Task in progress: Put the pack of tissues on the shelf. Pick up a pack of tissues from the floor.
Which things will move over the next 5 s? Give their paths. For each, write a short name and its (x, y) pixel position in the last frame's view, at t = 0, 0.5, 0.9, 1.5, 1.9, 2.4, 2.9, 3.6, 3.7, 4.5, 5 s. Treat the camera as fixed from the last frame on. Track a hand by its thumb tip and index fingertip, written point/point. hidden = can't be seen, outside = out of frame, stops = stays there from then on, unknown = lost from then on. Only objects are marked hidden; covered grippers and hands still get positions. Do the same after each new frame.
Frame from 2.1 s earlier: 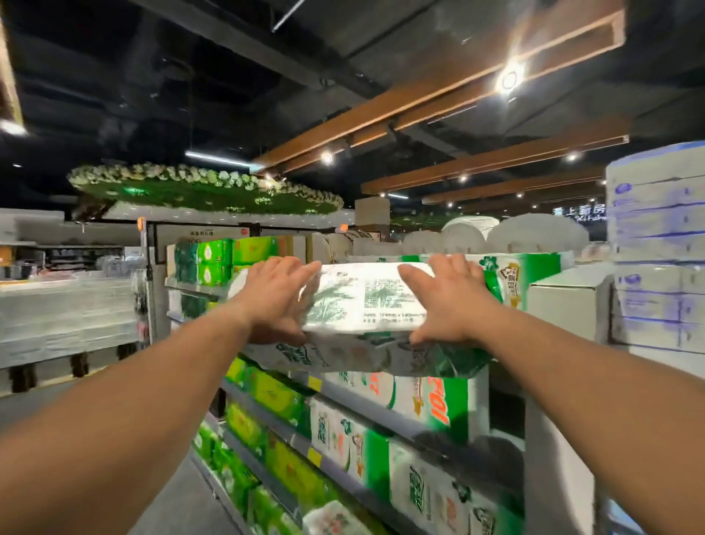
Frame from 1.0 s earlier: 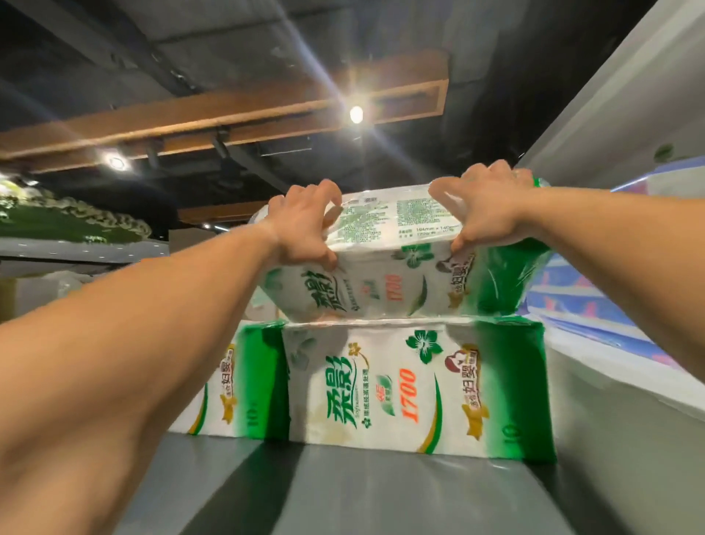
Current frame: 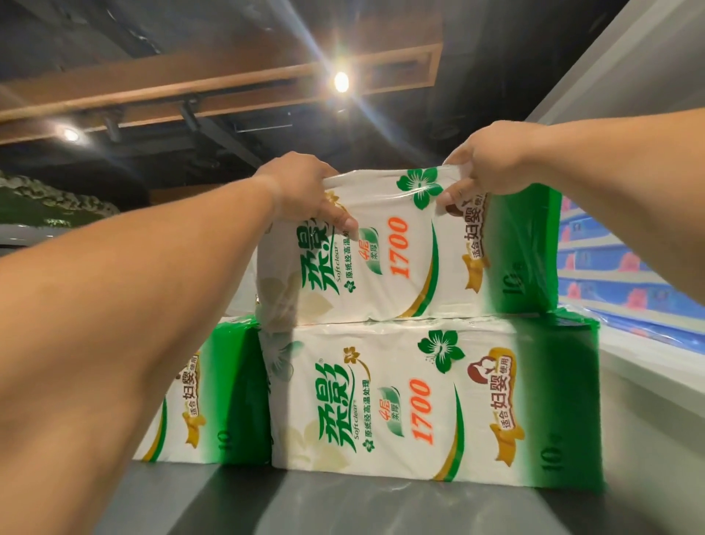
white and green tissue pack: (408, 245) (426, 240) (422, 243) (376, 261) (376, 261) (376, 261) hidden hidden hidden hidden hidden
left hand: (365, 229)/(342, 204) (369, 223)/(350, 200) (372, 229)/(341, 206) (367, 228)/(334, 151) (407, 338)/(373, 181) unknown
right hand: (433, 202)/(448, 177) (446, 187)/(467, 179) (429, 222)/(457, 181) (410, 201)/(441, 147) (444, 335)/(529, 225) unknown

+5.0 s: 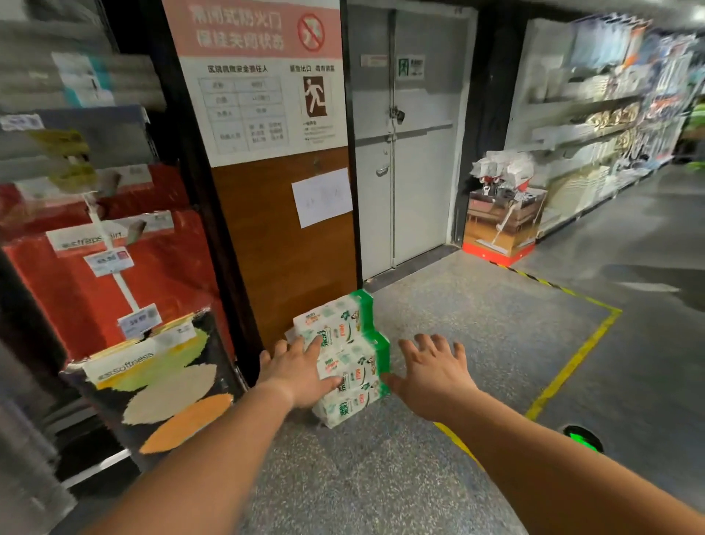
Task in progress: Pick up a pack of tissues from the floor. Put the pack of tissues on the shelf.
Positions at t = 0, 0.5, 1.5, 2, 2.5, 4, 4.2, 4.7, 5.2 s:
white and green tissue pack: (333, 318) (333, 318) (333, 318) (333, 318) (329, 313) outside outside hidden hidden
left hand: (342, 372)/(319, 332) (345, 300)/(325, 279) (328, 295)/(310, 283) (330, 326)/(313, 304) (321, 319)/(303, 301) outside unknown
right hand: (380, 367)/(400, 339) (366, 292)/(374, 280) (348, 286)/(346, 270) (349, 313)/(336, 294) (342, 304)/(325, 289) outside unknown

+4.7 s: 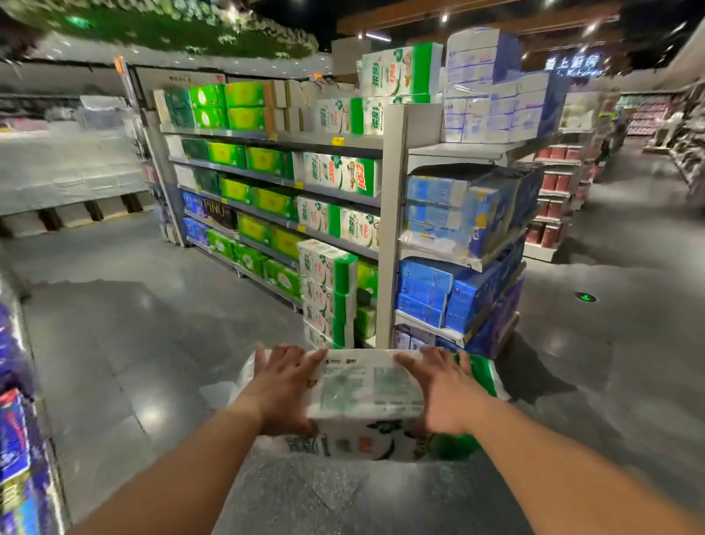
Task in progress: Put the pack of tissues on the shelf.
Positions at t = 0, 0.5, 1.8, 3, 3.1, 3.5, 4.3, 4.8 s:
white and green tissue pack: (369, 402) (316, 281) (287, 124) (315, 71) (316, 70) (325, 75) (333, 79) (332, 80)
left hand: (324, 429)/(324, 342) (287, 287)/(290, 243) (267, 133)/(273, 105) (309, 77)/(308, 50) (310, 76)/(309, 49) (317, 74)/(321, 52) (328, 76)/(328, 67) (335, 74)/(333, 50)
right hand: (408, 424)/(396, 348) (334, 285)/(334, 248) (293, 131)/(295, 104) (322, 73)/(323, 49) (323, 71)/(324, 47) (331, 69)/(338, 51) (343, 64)/(347, 62) (344, 65)/(348, 50)

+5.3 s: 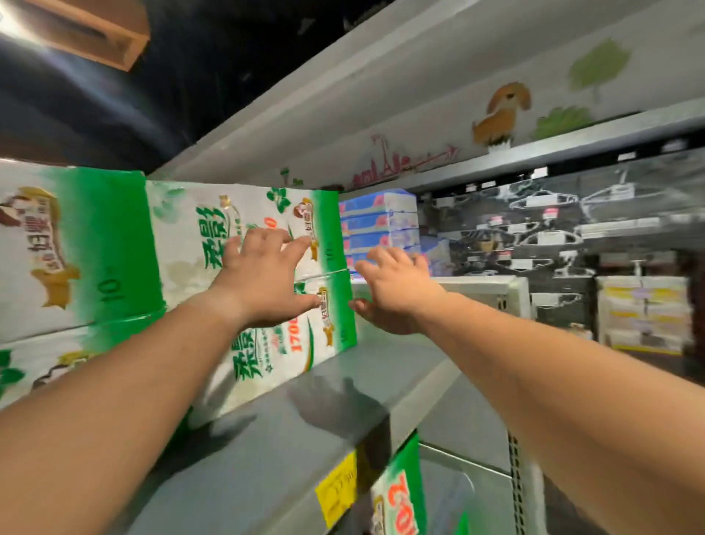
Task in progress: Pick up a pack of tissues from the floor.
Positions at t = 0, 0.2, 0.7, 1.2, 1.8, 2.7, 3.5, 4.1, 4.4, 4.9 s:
left hand: (325, 295)/(310, 232) (431, 295)/(406, 228) outside outside outside outside outside outside outside outside
right hand: (348, 299)/(357, 264) (458, 301)/(467, 265) outside outside outside outside outside outside outside outside

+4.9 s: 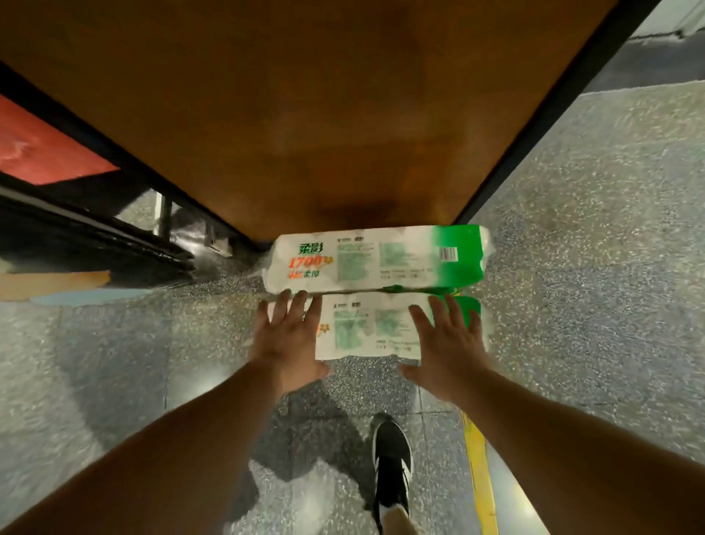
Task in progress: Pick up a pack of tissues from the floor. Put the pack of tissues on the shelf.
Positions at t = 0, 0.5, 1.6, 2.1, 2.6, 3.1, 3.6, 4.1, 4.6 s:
white and green tissue pack: (369, 325) (374, 329) outside hidden hidden hidden hidden hidden hidden
right hand: (396, 361)/(415, 297) (411, 357)/(400, 291) unknown

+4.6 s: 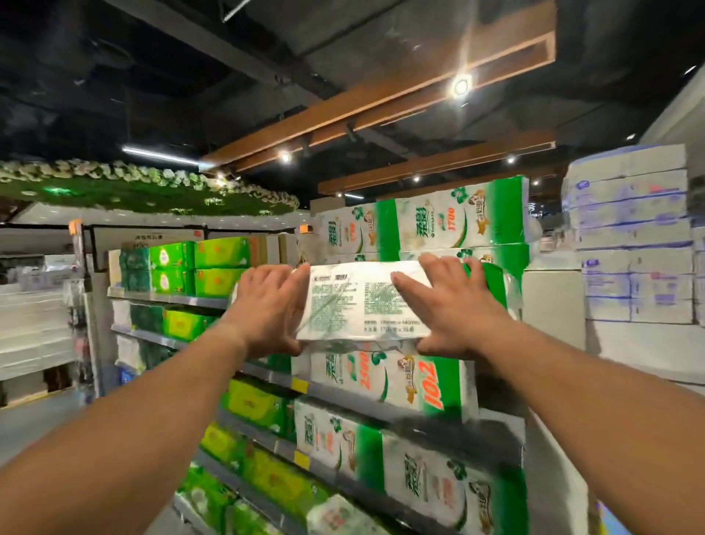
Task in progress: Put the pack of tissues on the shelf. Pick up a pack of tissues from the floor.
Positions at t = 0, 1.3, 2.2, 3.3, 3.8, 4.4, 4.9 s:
white and green tissue pack: (369, 307) (434, 274) (433, 271) (424, 280) hidden hidden hidden
left hand: (311, 353)/(306, 260) (415, 287)/(423, 245) (425, 281)/(424, 237) (559, 532)/(623, 395) unknown
right hand: (412, 344)/(394, 268) (473, 286)/(474, 237) (455, 280)/(467, 241) outside unknown

